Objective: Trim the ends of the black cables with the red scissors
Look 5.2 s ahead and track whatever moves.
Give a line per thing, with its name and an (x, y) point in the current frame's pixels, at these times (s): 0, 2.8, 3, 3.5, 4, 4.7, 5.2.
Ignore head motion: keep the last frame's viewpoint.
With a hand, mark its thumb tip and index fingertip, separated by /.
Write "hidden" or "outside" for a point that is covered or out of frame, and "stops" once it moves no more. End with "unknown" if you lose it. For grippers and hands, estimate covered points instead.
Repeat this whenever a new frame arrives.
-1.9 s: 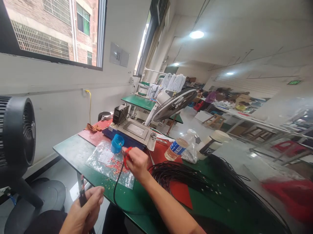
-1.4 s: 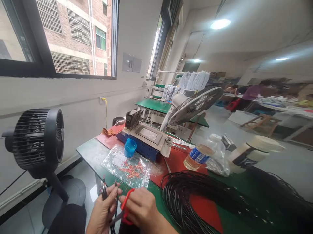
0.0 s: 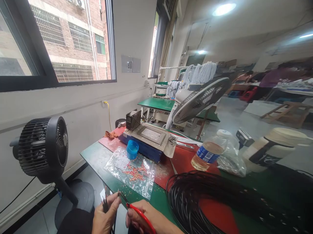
red scissors: (135, 210) (207, 209) (144, 204) (141, 195) (138, 200) (139, 198) (138, 196)
small bunch of black cables: (106, 207) hidden (111, 219) (120, 206) (115, 197) (117, 192) (119, 189)
right hand: (129, 209)/(127, 228) (189, 193)/(187, 194) (132, 209)/(129, 205) (130, 195)/(131, 199) (130, 200)/(144, 202) (134, 198)/(144, 203) (132, 195)/(142, 201)

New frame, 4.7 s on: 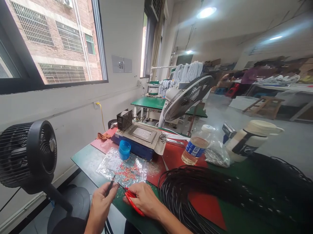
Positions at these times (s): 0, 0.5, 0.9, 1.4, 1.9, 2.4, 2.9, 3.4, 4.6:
red scissors: (131, 198) (130, 196) (129, 195) (135, 188) (134, 195) (132, 199) (132, 199) (131, 199) (133, 195)
small bunch of black cables: (107, 196) (109, 192) (109, 192) (115, 203) (116, 207) (116, 209) stops
left hand: (119, 184)/(120, 183) (120, 181)/(120, 179) (120, 180)/(120, 180) (122, 194)/(124, 192) (123, 197)/(124, 195) (122, 198)/(125, 201) (121, 197)/(125, 205) (121, 198)/(125, 201) (120, 199)/(120, 194)
right hand: (126, 200)/(136, 203) (124, 196)/(133, 202) (123, 195)/(133, 200) (127, 184)/(129, 198) (124, 194)/(128, 205) (125, 190)/(126, 208) (124, 192)/(125, 208) (123, 192)/(125, 209) (124, 191)/(126, 204)

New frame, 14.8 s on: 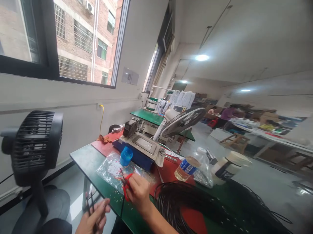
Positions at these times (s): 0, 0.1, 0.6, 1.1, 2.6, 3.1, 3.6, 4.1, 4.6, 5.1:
red scissors: (126, 184) (119, 204) (125, 217) (123, 218) (149, 188) (258, 212) (128, 200) (119, 226) (120, 222) (120, 218)
small bunch of black cables: (91, 211) (97, 211) (88, 221) (92, 219) hidden hidden (98, 213) (91, 219) (93, 225) (94, 221)
single black cable: (122, 205) (114, 230) hidden hidden hidden hidden hidden hidden hidden hidden
left hand: (106, 200)/(107, 200) (109, 194)/(113, 195) (104, 203)/(102, 200) (108, 205)/(106, 201) unknown
right hand: (126, 181)/(126, 184) (120, 201)/(118, 199) (113, 219)/(113, 222) (115, 212)/outside (150, 190)/(149, 189) (255, 205)/(252, 208) (122, 202)/(121, 206) (115, 227)/(123, 226) (115, 224)/(126, 224) (112, 224)/(122, 222)

